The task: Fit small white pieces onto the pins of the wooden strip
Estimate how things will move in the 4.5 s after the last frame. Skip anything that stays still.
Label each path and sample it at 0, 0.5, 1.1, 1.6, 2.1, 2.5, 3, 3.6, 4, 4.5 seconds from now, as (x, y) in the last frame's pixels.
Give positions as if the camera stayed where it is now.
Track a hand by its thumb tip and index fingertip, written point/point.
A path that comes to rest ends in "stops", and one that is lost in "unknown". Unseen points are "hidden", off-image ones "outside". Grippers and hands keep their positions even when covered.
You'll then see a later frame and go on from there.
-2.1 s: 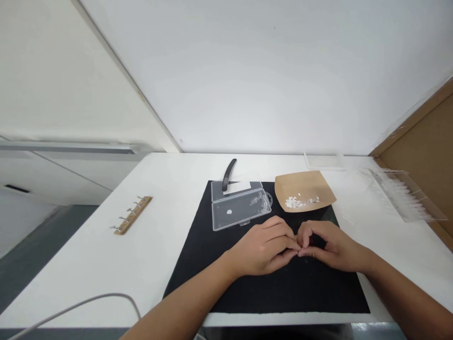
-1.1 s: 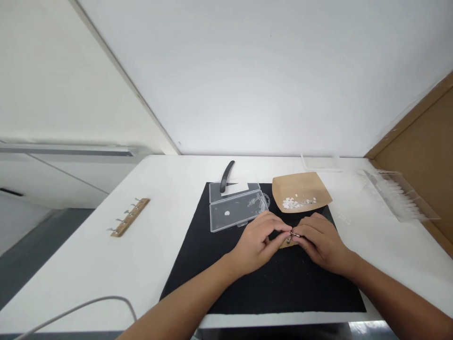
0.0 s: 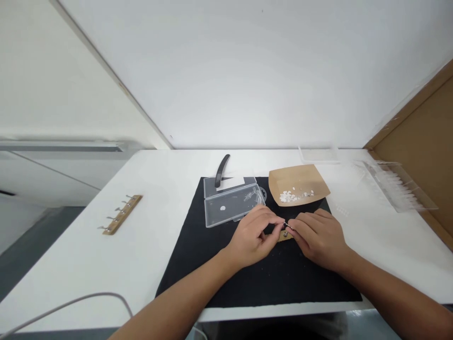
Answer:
small metal pin holder with nail tip: (286, 225) (283, 229) (283, 232) (286, 228) (289, 228) (289, 230) (290, 240) (288, 240) (284, 230) (287, 227)
left hand: (280, 226)/(287, 223) (278, 227)/(277, 234) (278, 235)/(271, 239) (283, 233)/(281, 232) (288, 235)/(284, 234) (287, 234)/(285, 236) (288, 240)/(286, 243) (277, 211)/(278, 214) (272, 197)/(277, 193) (266, 214)/(267, 209)
right hand: (291, 227)/(293, 231) (286, 232)/(290, 236) (286, 236)/(286, 237) (290, 230)/(285, 232) (291, 229)/(286, 230) (291, 229)/(285, 229) (293, 230)/(287, 234) (291, 234)/(285, 233) (290, 232)/(285, 230) (293, 225)/(286, 221)

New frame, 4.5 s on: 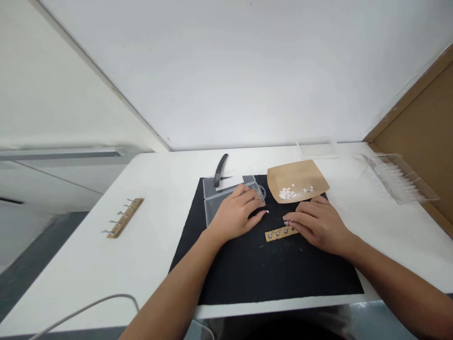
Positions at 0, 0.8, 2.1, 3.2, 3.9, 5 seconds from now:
left hand: (265, 211)/(266, 207) (268, 209)/(267, 210) (290, 230)/(287, 213) (288, 229)/(288, 224) (293, 242)/(288, 220) (286, 239)/(280, 233)
right hand: (292, 221)/(285, 218) (292, 222)/(285, 219) (290, 219)/(285, 216) (288, 236)/(286, 233) (292, 224)/(290, 225) (292, 230)/(293, 230)

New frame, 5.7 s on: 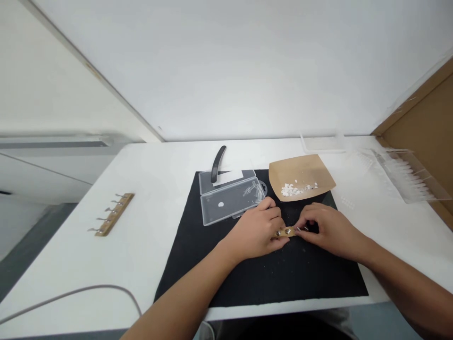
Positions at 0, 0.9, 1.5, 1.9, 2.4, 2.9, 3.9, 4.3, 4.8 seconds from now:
left hand: (289, 238)/(283, 231) (288, 238)/(281, 231) (291, 236)/(291, 232) (292, 235)/(292, 233) (291, 234)/(289, 234) (286, 240)/(283, 231) (279, 233)/(278, 237) (278, 233)/(281, 237) (274, 245)/(272, 227)

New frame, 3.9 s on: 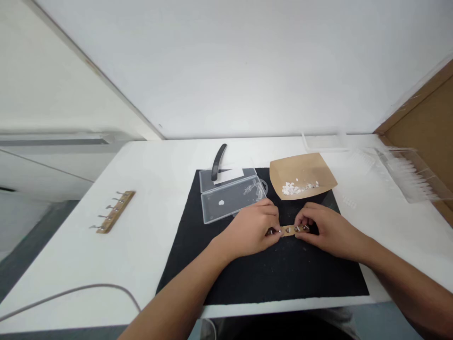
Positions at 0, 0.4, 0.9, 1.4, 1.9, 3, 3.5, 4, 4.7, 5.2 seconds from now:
small translucent nail tip: hidden hidden hidden hidden hidden hidden hidden (273, 207) (295, 233) (294, 238)
left hand: (279, 232)/(279, 236) (279, 231)/(281, 236) (274, 243)/(273, 226) (252, 205)/(253, 207) (243, 194)/(241, 192) (245, 192)/(243, 195) (247, 191)/(247, 193) (276, 214)/(268, 215) (293, 239)/(288, 234) (296, 243)/(291, 236)
right hand: (299, 233)/(298, 229) (298, 234)/(298, 229) (299, 234)/(298, 229) (299, 234)/(299, 229) (299, 233)/(299, 228) (298, 234)/(298, 227) (302, 238)/(299, 227) (307, 217)/(301, 212) (298, 228)/(294, 222) (300, 237)/(291, 235)

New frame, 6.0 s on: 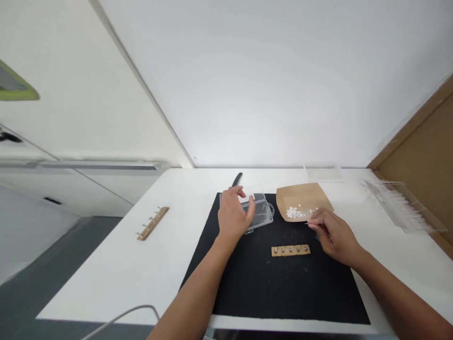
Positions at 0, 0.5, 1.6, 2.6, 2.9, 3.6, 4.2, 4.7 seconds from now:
black curved nail file: (236, 180) (235, 183) (304, 201) (296, 204) (298, 205) (300, 206) (297, 204) (296, 200)
small translucent nail tip: (307, 223) (311, 213) (305, 205) (300, 209) (303, 206) (303, 203) (299, 204) (309, 203)
left hand: (248, 196)/(242, 189) (238, 189)/(230, 190) (292, 210)/(290, 219) (289, 214)/(285, 228) (290, 215)/(288, 229) (292, 214)/(291, 227) (289, 215)/(287, 228) (287, 214)/(285, 208)
right hand: (311, 223)/(311, 227) (314, 214)/(316, 216) (306, 208)/(306, 209) (304, 209)/(303, 212) (306, 208)/(306, 212) (304, 206)/(306, 213) (301, 207)/(305, 215) (311, 204)/(312, 208)

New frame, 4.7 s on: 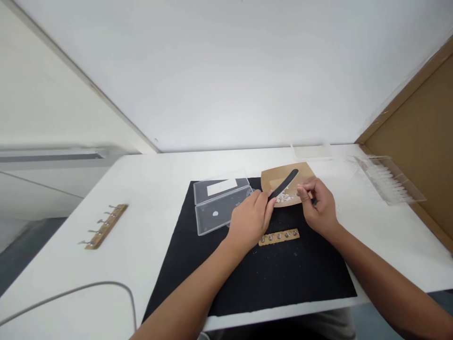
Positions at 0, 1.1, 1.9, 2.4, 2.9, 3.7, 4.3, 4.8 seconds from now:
black curved nail file: (283, 185) (286, 188) (241, 181) (241, 187) stops
small translucent nail tip: (298, 187) (287, 189) (289, 202) (282, 211) (280, 211) (283, 211) (285, 213) (286, 222)
left hand: (274, 201)/(272, 193) (277, 202)/(283, 200) (237, 185)/(235, 182) (281, 210)/(284, 207) (280, 206)/(280, 206) (283, 214)/(284, 205) (282, 212)/(282, 216) (283, 220)/(287, 221)
right hand: (300, 188)/(301, 192) (289, 188)/(293, 195) (292, 200)/(299, 208) (288, 210)/(291, 222) (287, 211)/(291, 223) (289, 211)/(289, 217) (287, 212)/(294, 216) (288, 221)/(293, 224)

